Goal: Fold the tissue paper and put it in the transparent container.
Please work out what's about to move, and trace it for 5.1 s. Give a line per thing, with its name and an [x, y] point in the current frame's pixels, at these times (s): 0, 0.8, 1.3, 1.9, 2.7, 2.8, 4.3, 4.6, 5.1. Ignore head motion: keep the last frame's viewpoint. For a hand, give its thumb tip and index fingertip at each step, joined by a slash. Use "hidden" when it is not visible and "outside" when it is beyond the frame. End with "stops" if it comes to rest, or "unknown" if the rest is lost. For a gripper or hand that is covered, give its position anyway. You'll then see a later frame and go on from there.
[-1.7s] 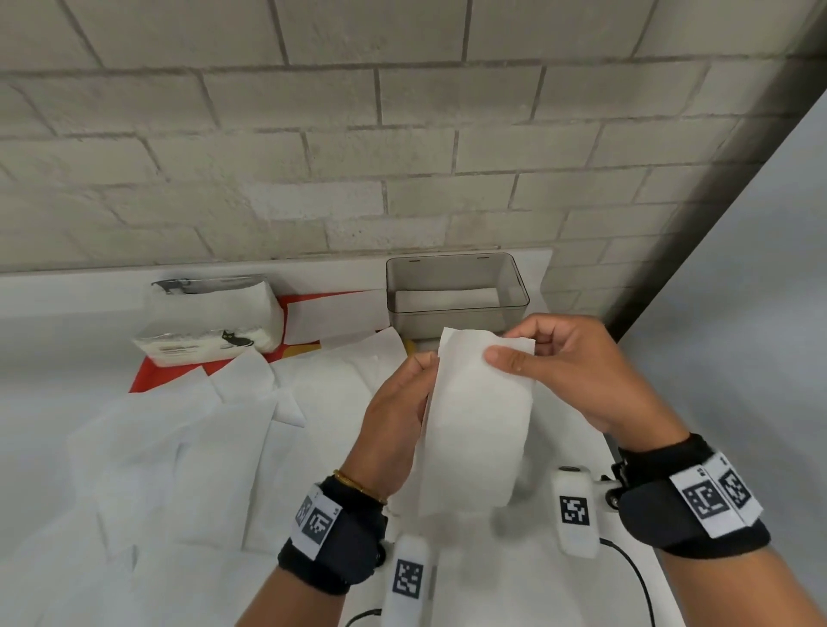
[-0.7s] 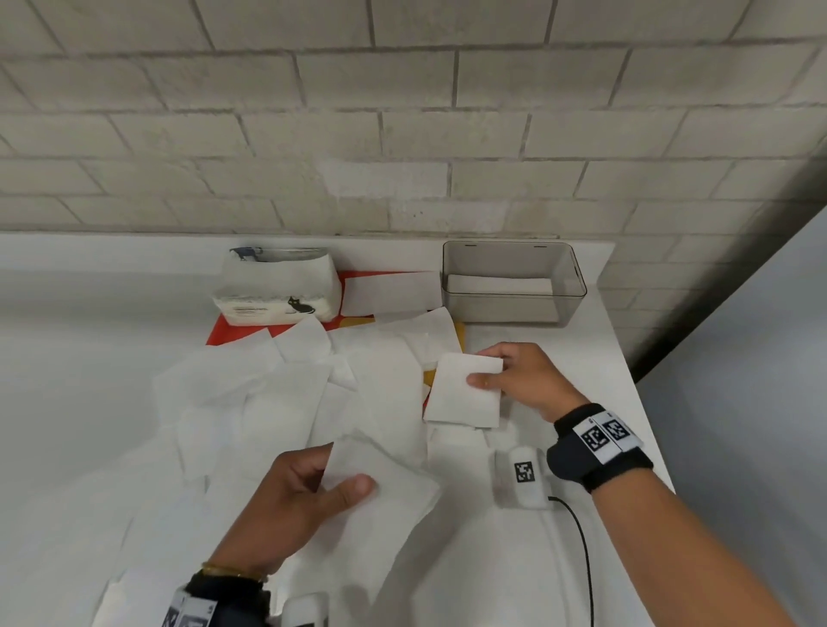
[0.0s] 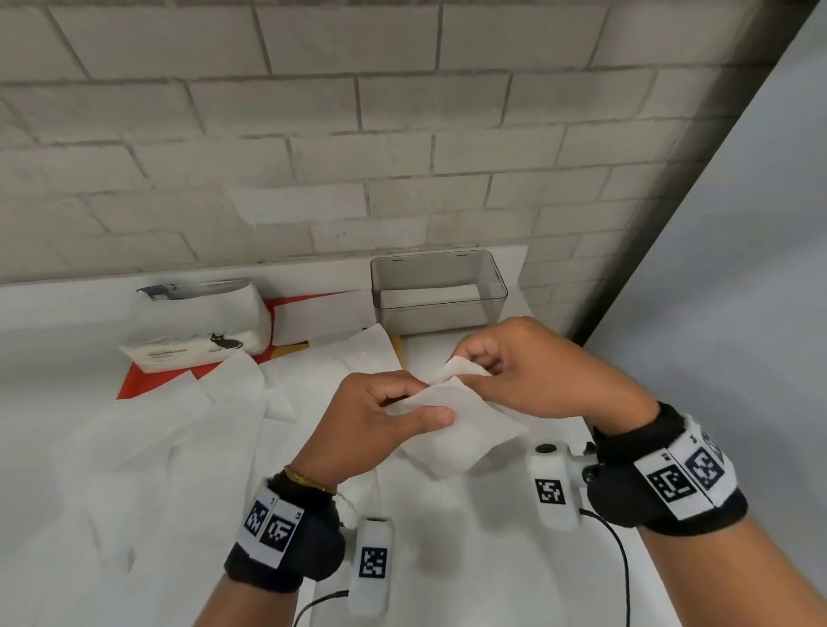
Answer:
white tissue paper bunch: [455, 423] [480, 407] [528, 409] [523, 423] [506, 420] [490, 410] [441, 292] stops
white tissue paper bunch: hidden hidden hidden hidden hidden hidden [415, 498] [423, 455] [419, 425]
left hand: [446, 414]/[441, 409] [457, 429]/[440, 420] [503, 411]/[483, 361] [499, 422]/[493, 405] [482, 404]/[475, 394] [465, 393]/[461, 384] [408, 280]/[399, 282] [425, 266]/[399, 248] [376, 398]/[384, 396]
right hand: [447, 379]/[446, 386] [520, 401]/[513, 379] [561, 432]/[568, 426] [546, 431]/[553, 417] [536, 411]/[534, 399] [526, 399]/[521, 388] [420, 476]/[411, 442] [431, 438]/[426, 421] [420, 385]/[421, 394]

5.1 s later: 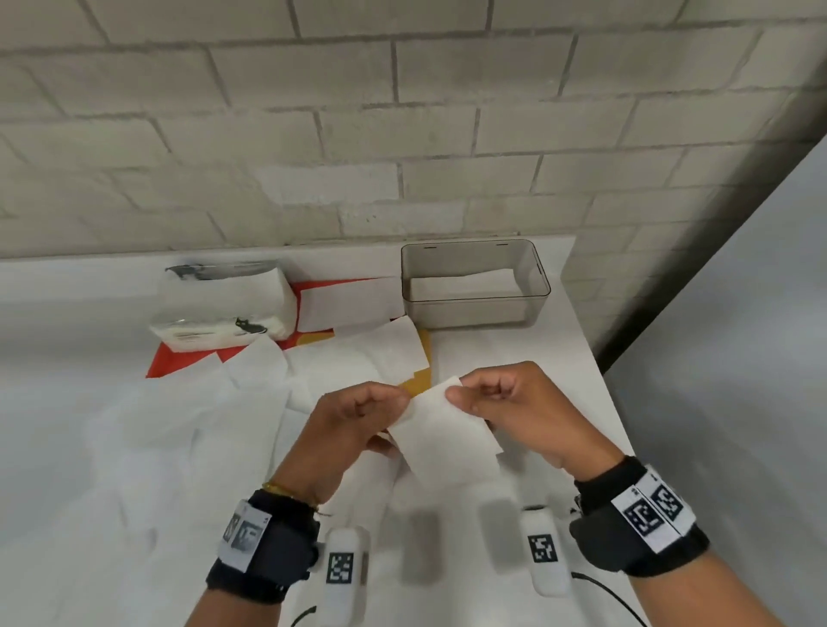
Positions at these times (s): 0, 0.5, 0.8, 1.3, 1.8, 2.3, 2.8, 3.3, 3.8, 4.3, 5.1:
white tissue paper bunch: [446, 437] [399, 503] [316, 557] [240, 557] [269, 505] [228, 477] [215, 528] [266, 528] [315, 485] [336, 463] [287, 492]
left hand: [402, 403]/[410, 401] [375, 504]/[378, 506] [278, 527]/[294, 538] [207, 530]/[223, 547] [214, 457]/[254, 444] [186, 463]/[220, 441] [190, 492]/[226, 478] [239, 483]/[268, 480] [281, 450]/[306, 446] [323, 424]/[333, 434] [257, 448]/[277, 441]
right hand: [450, 394]/[451, 404] [368, 486]/[373, 491] [359, 426]/[390, 415] [352, 394]/[384, 385] [249, 451]/[259, 444] [338, 443]/[376, 408] [341, 454]/[385, 405] [362, 438]/[393, 396] [362, 435]/[372, 432] [379, 442]/[369, 436] [378, 401]/[392, 374]

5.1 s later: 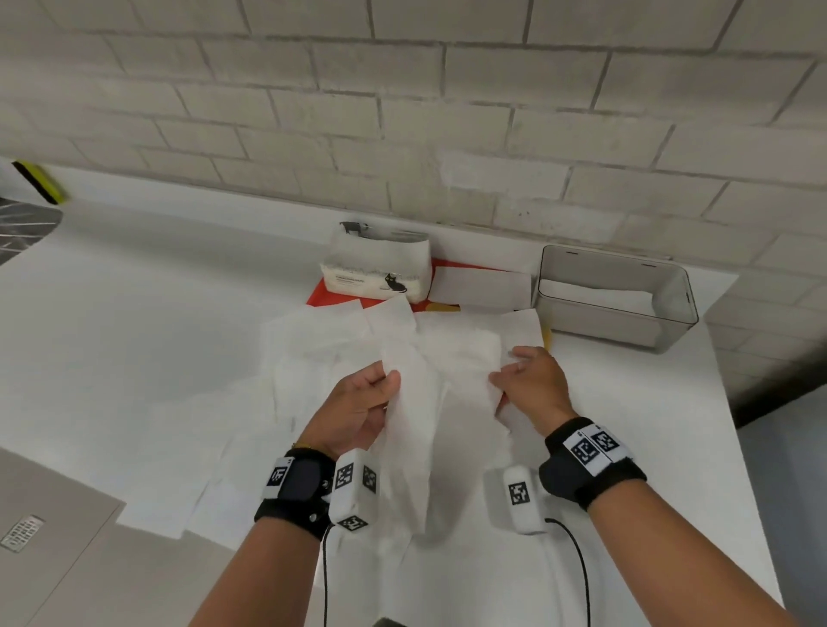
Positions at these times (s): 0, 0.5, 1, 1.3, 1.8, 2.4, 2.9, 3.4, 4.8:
white tissue paper bunch: [411, 420] [457, 391] [461, 356] [480, 431] [487, 439] [489, 447] [495, 441] [520, 340] [615, 296]
left hand: [396, 377]/[412, 377] [439, 345]/[450, 349] [428, 339]/[432, 314] [433, 445]/[443, 416] [440, 454]/[449, 432] [447, 446]/[454, 433] [453, 431]/[450, 415] [468, 332]/[467, 326] [584, 272]/[577, 257]
right hand: [493, 376]/[509, 357] [486, 370]/[484, 364] [475, 385]/[488, 375] [513, 435]/[521, 422] [502, 471]/[518, 435] [509, 465]/[519, 449] [529, 447]/[529, 433] [550, 415]/[555, 405] [509, 444]/[538, 395]

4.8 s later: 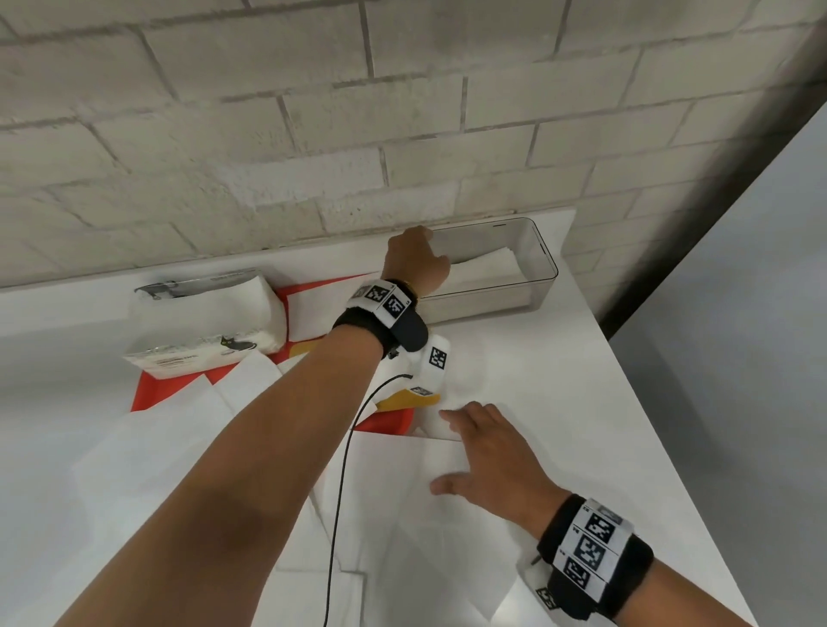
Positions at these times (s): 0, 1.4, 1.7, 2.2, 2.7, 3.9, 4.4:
white tissue paper bunch: [478, 273] [460, 281] stops
white tissue paper bunch: [433, 511] [414, 488] [410, 486] [400, 452] [396, 442] [344, 482] [401, 503]
left hand: [440, 257]/[428, 241] [376, 484]/[395, 474] [378, 481]/[392, 482] [368, 454]/[367, 444] [256, 489]/[199, 483] outside/[282, 565] outside/[328, 554]
right hand: [427, 482]/[440, 408] [432, 474]/[424, 440] [425, 457]/[410, 414] [419, 397]/[405, 394] [384, 445]/[375, 420] [327, 496]/[331, 456] [381, 494]/[377, 470]

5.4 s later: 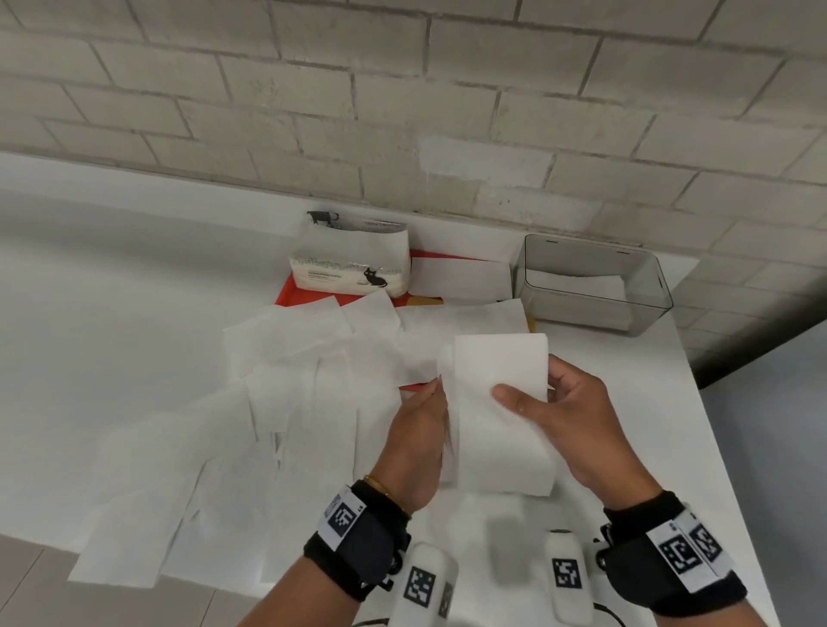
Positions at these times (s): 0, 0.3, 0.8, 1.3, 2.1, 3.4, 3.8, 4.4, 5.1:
white tissue paper bunch: [500, 414] [509, 427] [506, 432] [489, 427] [473, 418] [515, 443] [511, 446] [564, 389] [618, 264]
left hand: [454, 377]/[477, 372] [442, 376]/[465, 372] [449, 371]/[478, 373] [439, 366]/[472, 372] [457, 384]/[464, 375] [485, 451]/[479, 438] [485, 452]/[478, 435] [492, 376]/[487, 378] [557, 265]/[553, 262]
right hand: [501, 391]/[507, 355] [517, 386]/[516, 361] [514, 382]/[511, 360] [498, 375]/[506, 362] [473, 437]/[493, 382] [534, 456]/[534, 438] [537, 458]/[534, 442] [620, 398]/[611, 387] [608, 446]/[606, 412]

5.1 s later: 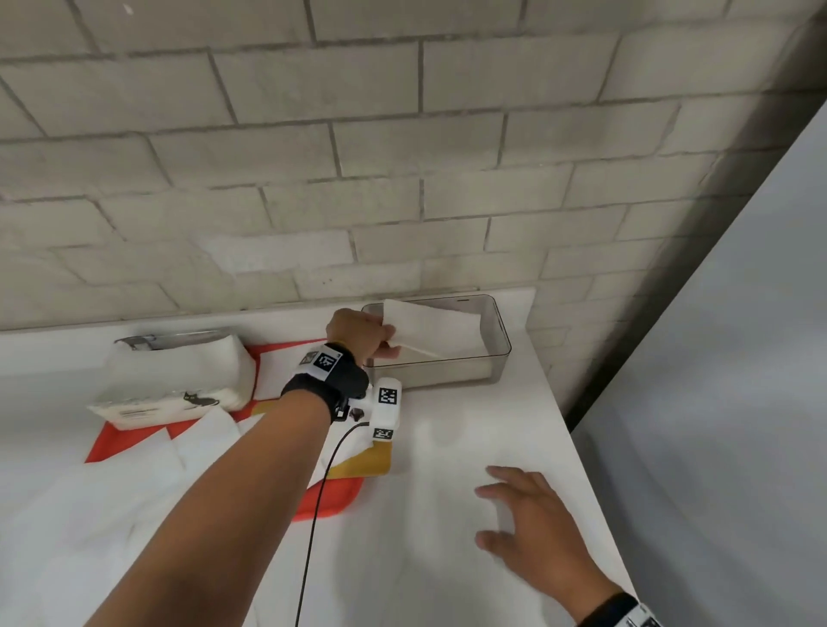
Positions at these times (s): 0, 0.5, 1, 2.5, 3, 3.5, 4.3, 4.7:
transparent container: [439, 341] [439, 341] [435, 341] [469, 434] [464, 442] stops
white tissue paper bunch: [434, 330] [454, 443] stops
white tissue paper bunch: hidden hidden hidden [352, 421] [359, 423] [287, 469] [237, 608] [254, 567]
left hand: [393, 335]/[390, 332] [409, 331]/[388, 326] [451, 378]/[441, 383] [367, 442]/[338, 394] [373, 442]/[347, 404] [300, 482]/[299, 451] [218, 552]/[225, 514] [246, 514]/[252, 508]
right hand: [474, 532]/[472, 486] [474, 534]/[470, 487] [475, 531]/[471, 482] [473, 496]/[473, 495] [418, 528]/[421, 500] [287, 465]/[314, 452] [284, 528]/[245, 538] [282, 504]/[248, 529]

